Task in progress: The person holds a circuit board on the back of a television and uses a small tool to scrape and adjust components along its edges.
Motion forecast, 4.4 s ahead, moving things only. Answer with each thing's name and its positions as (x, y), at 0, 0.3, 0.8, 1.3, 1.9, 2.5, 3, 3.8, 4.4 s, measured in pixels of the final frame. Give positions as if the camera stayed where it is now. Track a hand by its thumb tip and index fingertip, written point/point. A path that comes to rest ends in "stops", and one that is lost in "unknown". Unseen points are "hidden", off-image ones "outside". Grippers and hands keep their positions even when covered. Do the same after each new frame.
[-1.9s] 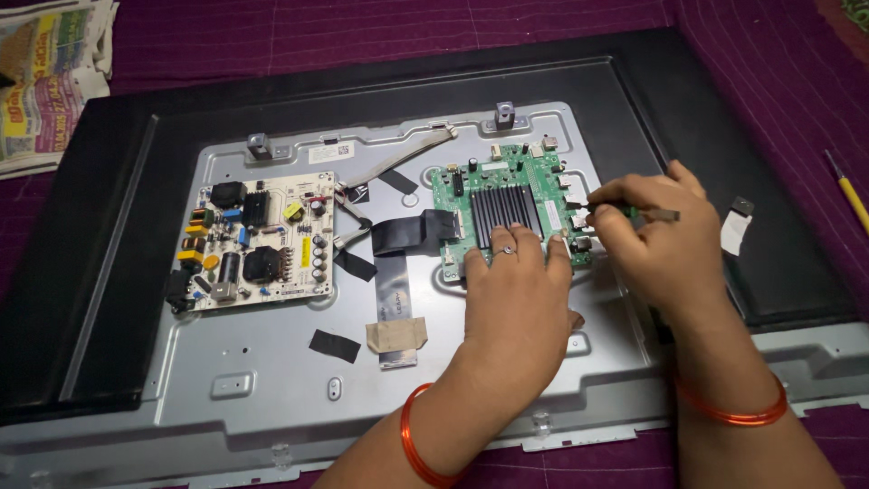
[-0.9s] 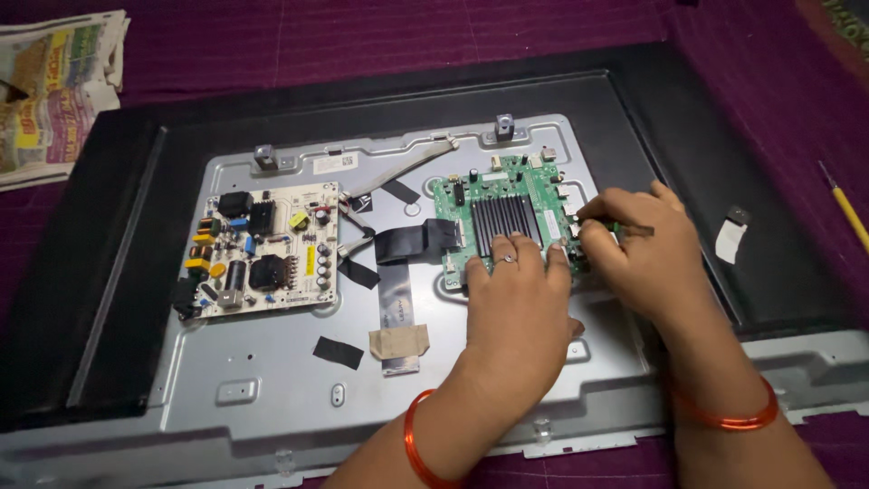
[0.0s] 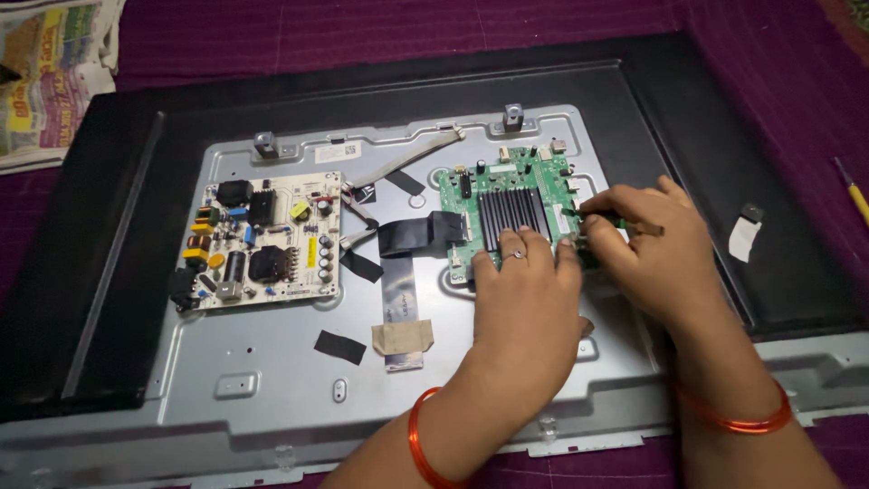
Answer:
small green-handled metal scraper tool: (623, 224) (628, 224) (628, 226) (630, 228) (632, 224) (630, 228) (634, 226) (623, 236) (633, 185)
left hand: (583, 326)/(561, 239) (583, 326)/(559, 240) (584, 325)/(558, 241) (585, 328)/(558, 242) (582, 326)/(553, 241) (586, 325)/(558, 241) (586, 327)/(557, 242) (571, 315)/(554, 245) (600, 313)/(571, 265)
right hand: (592, 221)/(587, 210) (599, 222)/(591, 212) (605, 224)/(594, 219) (602, 226)/(593, 222) (606, 221)/(595, 214) (607, 224)/(595, 218) (605, 222)/(596, 215) (600, 229)/(593, 220) (632, 209)/(613, 186)

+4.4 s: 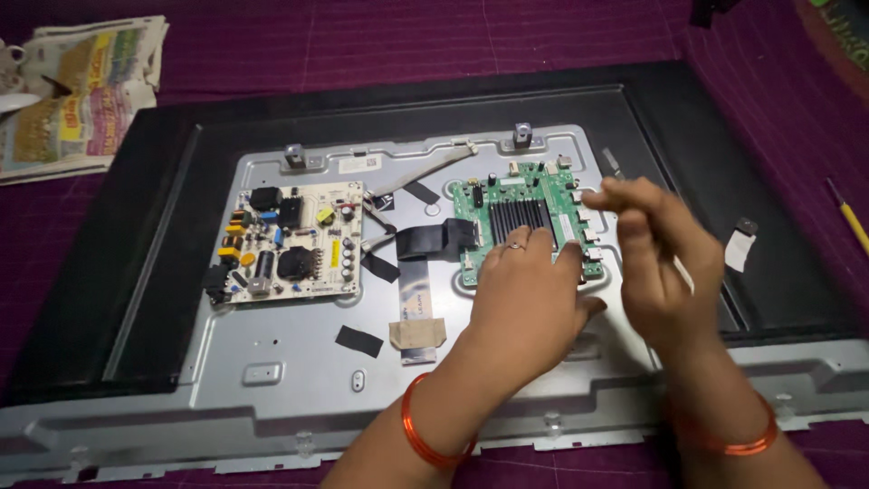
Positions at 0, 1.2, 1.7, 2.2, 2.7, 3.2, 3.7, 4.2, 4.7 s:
small green-handled metal scraper tool: (627, 190) (348, 465) (443, 406) (430, 426) (506, 330) hidden hidden hidden (626, 238)
left hand: (599, 309)/(572, 265) (594, 314)/(596, 260) (587, 323)/(588, 268) (595, 336)/(606, 279) (590, 335)/(600, 302) (762, 451)/(768, 426) (724, 393)/(737, 371) (610, 340)/(643, 239) (568, 332)/(538, 240)
right hand: (626, 211)/(610, 191) (406, 468)/(365, 447) (466, 449)/(438, 419) (448, 469)/(421, 440) (517, 383)/(496, 352) (559, 249)/(560, 232) (544, 256)/(548, 243) (554, 252)/(548, 222) (600, 228)/(596, 216)

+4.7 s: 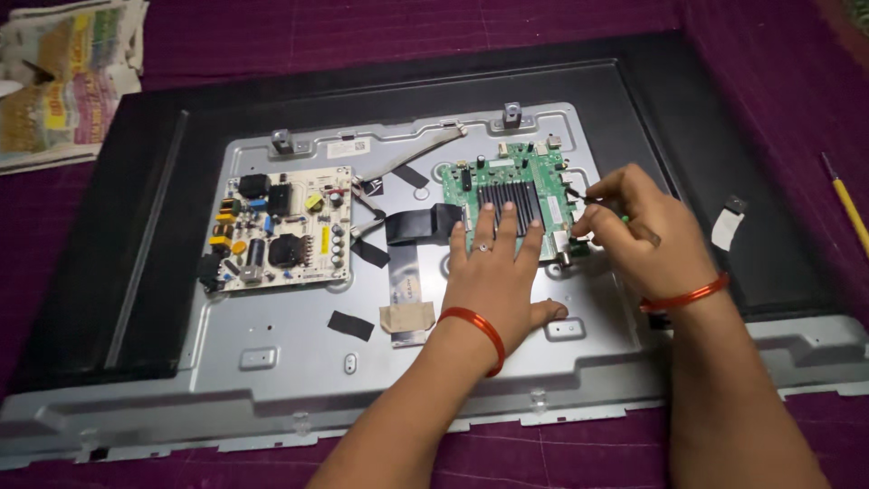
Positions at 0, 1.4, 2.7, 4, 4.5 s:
small green-handled metal scraper tool: (622, 219) (607, 215) (607, 229) (612, 227) (621, 222)
left hand: (563, 313)/(534, 221) (550, 298)/(527, 242) (538, 276)/(523, 258) stops
right hand: (595, 208)/(592, 196) (582, 216)/(579, 211) (566, 236)/(564, 224) stops

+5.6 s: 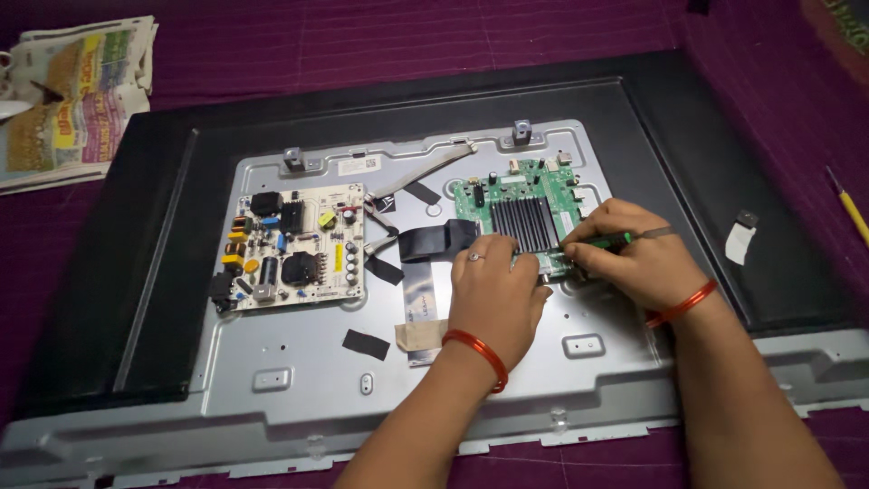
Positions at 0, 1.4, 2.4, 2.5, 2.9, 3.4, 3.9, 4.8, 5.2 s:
small green-handled metal scraper tool: (622, 238) (618, 244) (613, 245) (612, 244) (621, 242) (649, 223) (636, 226) (629, 244) (623, 244)
left hand: (546, 295)/(533, 274) (547, 293)/(535, 271) (545, 291)/(532, 273) (547, 293)/(532, 274) (547, 297)/(531, 275) (550, 294)/(535, 276) (551, 291)/(538, 272) (543, 296)/(517, 236) (541, 294)/(517, 236)
right hand: (574, 252)/(571, 244) (570, 262)/(566, 253) (566, 262)/(563, 255) (567, 262)/(563, 255) (572, 252)/(567, 245) (597, 209)/(598, 196) (586, 218)/(588, 201) (581, 259)/(572, 244) (577, 263)/(569, 252)

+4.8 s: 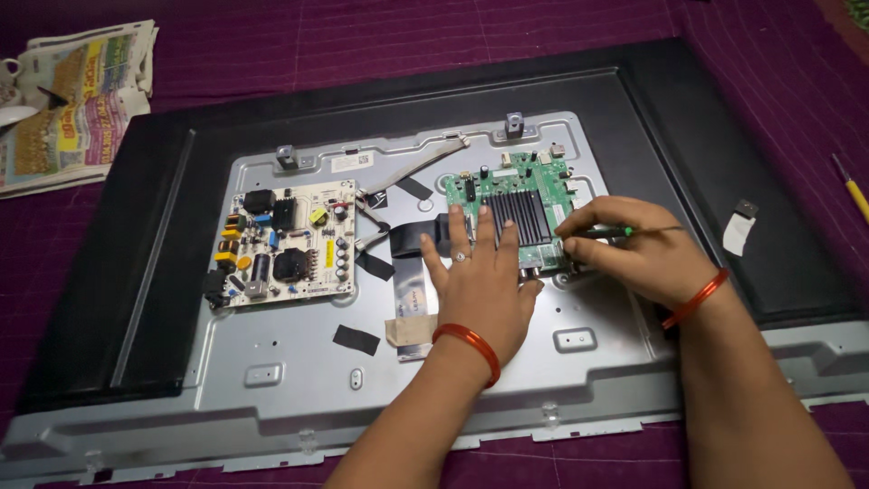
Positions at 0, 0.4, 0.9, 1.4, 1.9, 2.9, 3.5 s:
small green-handled metal scraper tool: (622, 232) (616, 232) (614, 231) (611, 230) (619, 227) (641, 218) (614, 232)

